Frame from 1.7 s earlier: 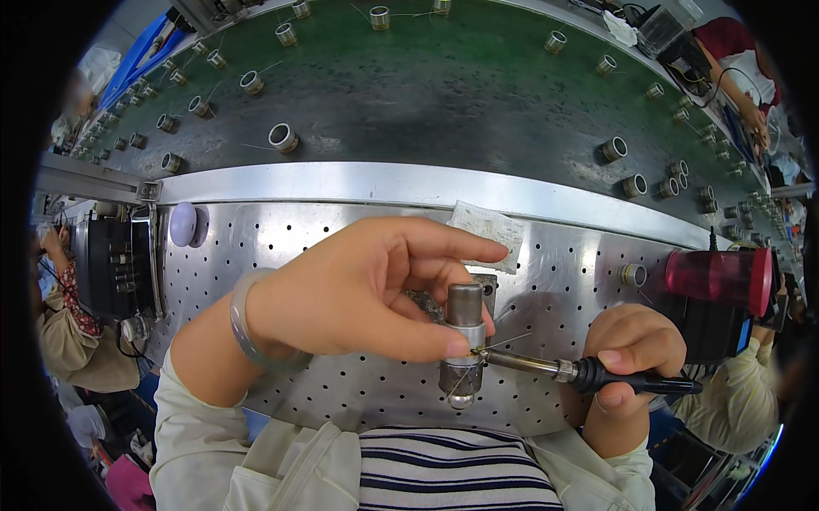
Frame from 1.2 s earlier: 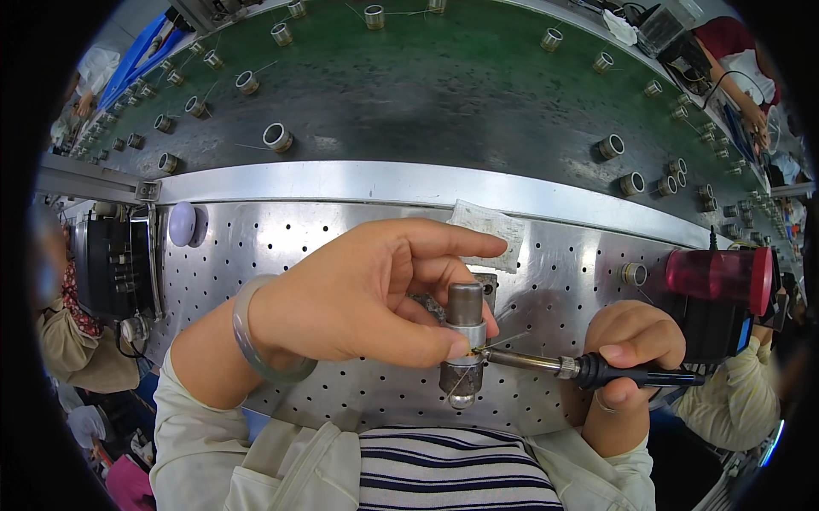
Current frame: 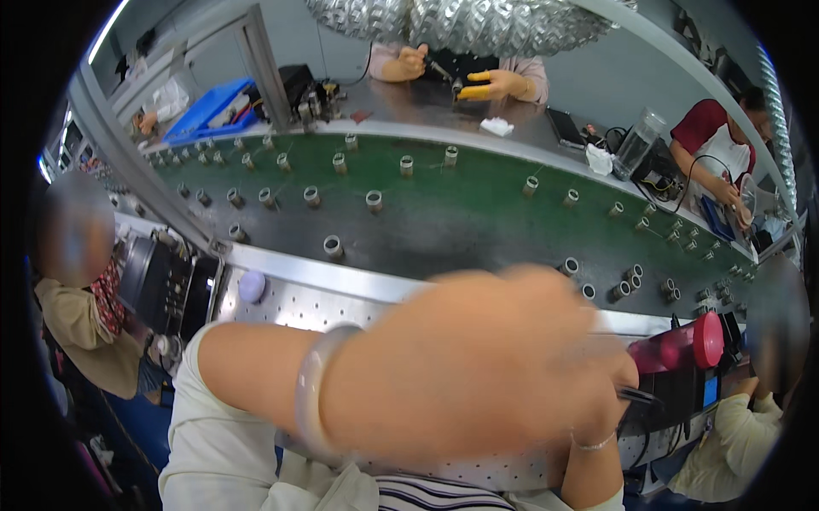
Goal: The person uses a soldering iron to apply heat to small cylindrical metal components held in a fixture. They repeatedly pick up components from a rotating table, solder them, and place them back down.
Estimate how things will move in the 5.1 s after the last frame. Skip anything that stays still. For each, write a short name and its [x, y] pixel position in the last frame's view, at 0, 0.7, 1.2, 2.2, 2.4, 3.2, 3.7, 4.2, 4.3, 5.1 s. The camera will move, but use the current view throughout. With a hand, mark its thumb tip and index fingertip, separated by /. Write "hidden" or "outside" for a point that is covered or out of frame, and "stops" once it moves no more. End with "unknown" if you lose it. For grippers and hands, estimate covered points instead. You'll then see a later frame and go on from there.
black-handled soldering iron: [633, 395] [572, 367] [555, 397] [566, 402] [553, 406] [556, 408] [553, 408] [559, 409] [568, 406] [567, 403]
silver cylindrical coil with wire leads: [568, 267] [568, 267] [568, 269] [469, 382] [471, 383] [480, 381] [479, 382] [481, 383] stops
left hand: [544, 375]/[574, 357] outside [556, 275]/[577, 252] [457, 383]/[492, 348] [464, 391]/[489, 363] [461, 395]/[469, 382] [472, 384]/[504, 343] [474, 393]/[505, 339] stops
right hand: [596, 371]/[593, 370] [579, 363]/[577, 364] [554, 406]/[570, 395] [579, 402]/[581, 388] [563, 410]/[568, 393] [557, 421]/[568, 394] [552, 423]/[566, 396] [556, 423]/[570, 400] [569, 420]/[581, 396] [570, 413]/[580, 390]

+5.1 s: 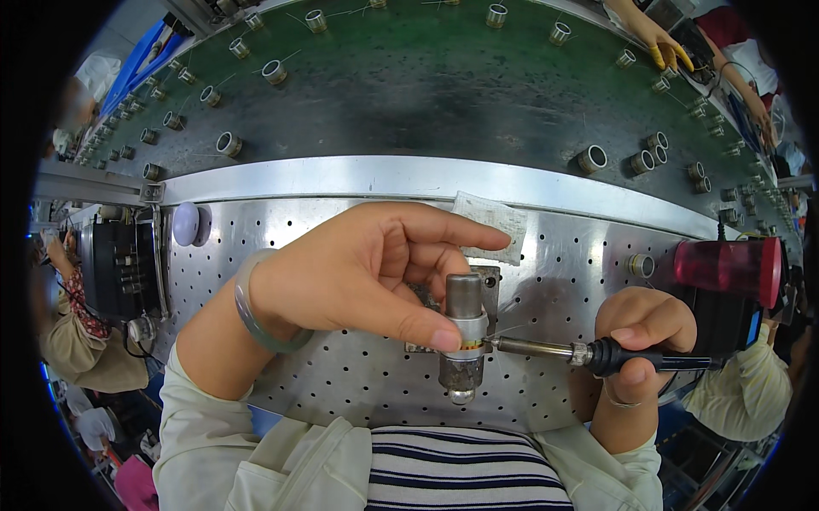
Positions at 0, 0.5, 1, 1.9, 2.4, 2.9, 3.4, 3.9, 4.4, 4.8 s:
black-handled soldering iron: [605, 356] [599, 361] [607, 365] [645, 337] [664, 342] [687, 338] [705, 348] [704, 354] [651, 327] [632, 354]
silver cylindrical coil with wire leads: [467, 333] [471, 334] [475, 336] [383, 75] [334, 56] stops
silver cylindrical coil with wire leads: [591, 160] [591, 160] [591, 160] [591, 160] [591, 160] [543, 147] [420, 131] stops
silver cylindrical coil with wire leads: [641, 162] [641, 162] [641, 162] [641, 162] [641, 162] [641, 162] [641, 162] [573, 215] [500, 337] [495, 335]
left hand: [448, 346]/[492, 240] [449, 343]/[497, 239] [461, 343]/[499, 235] [398, 90]/[395, 63] [389, 111]/[393, 67] [535, 161]/[545, 138] [612, 176]/[620, 118] [558, 220]/[549, 204] [480, 352]/[541, 218] [487, 347]/[523, 236]
right hand: [610, 376]/[626, 334] [596, 386]/[618, 341] [604, 391]/[626, 347] [673, 344]/[666, 316] [687, 355]/[682, 323] [713, 350]/[703, 322] [717, 359]/[720, 334] [722, 368]/[717, 335] [675, 337]/[672, 311] [647, 364]/[653, 332]

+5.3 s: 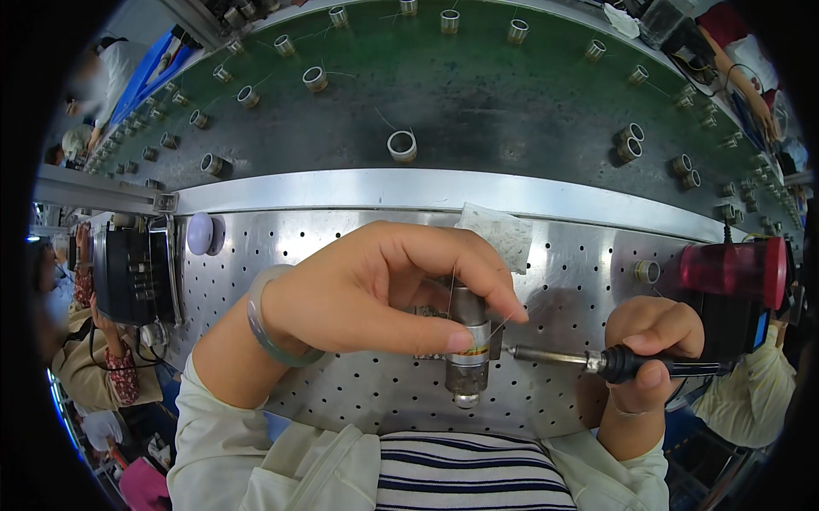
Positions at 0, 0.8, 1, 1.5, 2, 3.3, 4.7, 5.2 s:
black-handled soldering iron: [618, 364] [607, 368] [607, 368] [607, 369] [632, 355] [615, 365] [661, 332] [678, 345]
silver cylindrical coil with wire leads: [470, 344] [481, 342] [483, 342] [482, 343] [489, 338] [499, 338] [398, 74] [388, 74]
silver cylindrical coil with wire leads: [630, 149] [630, 149] [630, 149] [630, 149] [630, 149] [630, 149] [630, 149] [601, 142]
left hand: [465, 356]/[511, 311] [459, 367]/[466, 345] [463, 364]/[468, 346] [478, 342]/[523, 262] [479, 342]/[522, 233] [479, 345]/[525, 246] [412, 85]/[409, 50] [599, 151]/[584, 116]
right hand: [626, 381]/[638, 343] [604, 396]/[626, 348] [601, 396]/[627, 346] [600, 399]/[625, 355] [646, 381]/[652, 338] [608, 391]/[634, 349] [684, 340]/[677, 315] [683, 356]/[693, 332]

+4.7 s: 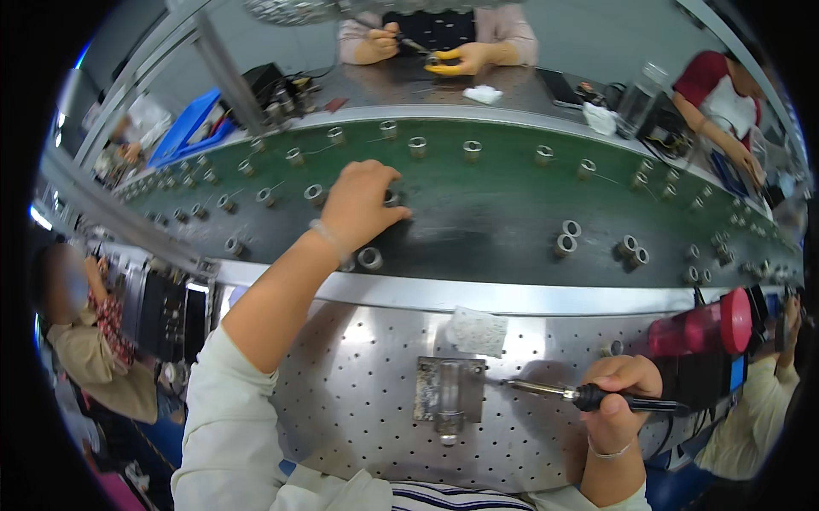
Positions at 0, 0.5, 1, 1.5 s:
black-handled soldering iron: [587, 397] [603, 406] [604, 408] [581, 405]
silver cylindrical coil with wire leads: [564, 245] [562, 242] [484, 314] [458, 398]
left hand: [404, 205]/[402, 175] [561, 249]/[546, 219] [471, 326]/[470, 304] [440, 416]/[487, 365]
right hand: [606, 402]/[606, 382] [609, 415]/[618, 394] [613, 413]/[620, 392] [595, 408]/[599, 388]

